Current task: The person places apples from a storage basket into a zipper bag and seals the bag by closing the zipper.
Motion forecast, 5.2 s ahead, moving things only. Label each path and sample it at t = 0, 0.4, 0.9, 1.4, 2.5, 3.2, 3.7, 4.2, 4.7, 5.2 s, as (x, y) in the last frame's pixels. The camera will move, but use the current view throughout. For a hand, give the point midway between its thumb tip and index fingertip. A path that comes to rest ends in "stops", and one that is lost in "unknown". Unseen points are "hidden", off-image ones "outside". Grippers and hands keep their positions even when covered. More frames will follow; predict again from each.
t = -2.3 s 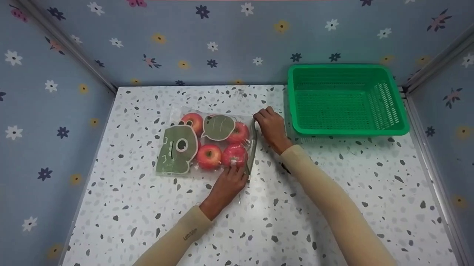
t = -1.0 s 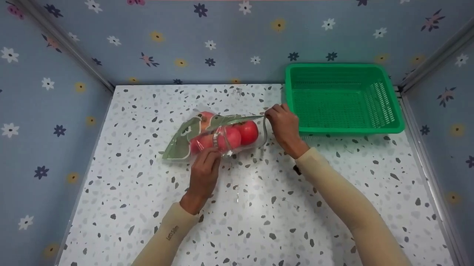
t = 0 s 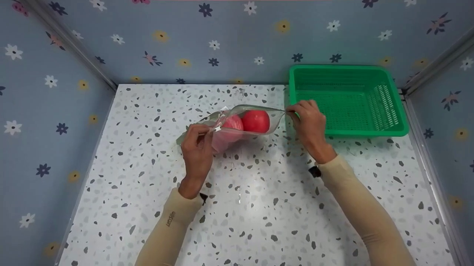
clear zipper bag of red apples: (236, 127) (240, 126) (246, 123) (253, 117) (265, 114) (266, 116) (267, 116) (266, 115) (268, 115) (270, 116)
left hand: (207, 127) (203, 119) (202, 109) (204, 99) (210, 90) (213, 92) (214, 93) stops
right hand: (282, 108) (287, 105) (298, 101) (309, 93) (327, 79) (327, 78) (327, 79) (270, 96) (223, 85) (216, 84)

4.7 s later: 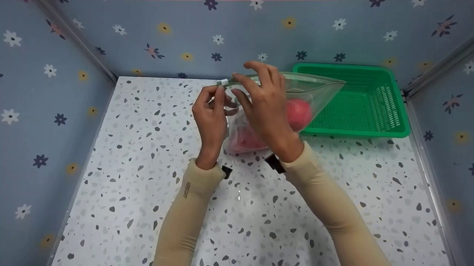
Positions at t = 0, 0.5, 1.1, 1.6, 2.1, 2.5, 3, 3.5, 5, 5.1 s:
right hand: (228, 79) (221, 78) (232, 77) (240, 76) (247, 76) (257, 77) (271, 75) (289, 75) (324, 76) (326, 76)

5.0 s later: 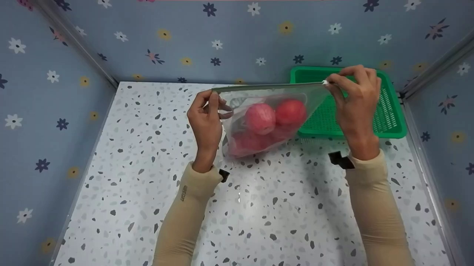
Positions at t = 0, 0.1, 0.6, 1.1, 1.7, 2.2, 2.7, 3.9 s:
clear zipper bag of red apples: (267, 118) (266, 118) (267, 121) (269, 137) (265, 161) (258, 174) (254, 186) (248, 182)
left hand: (214, 92) (213, 92) (213, 94) (220, 111) (225, 146) (224, 176) (224, 177) (219, 126)
right hand: (320, 78) (322, 79) (329, 85) (337, 117) (319, 174) (301, 201) (294, 211) (273, 134)

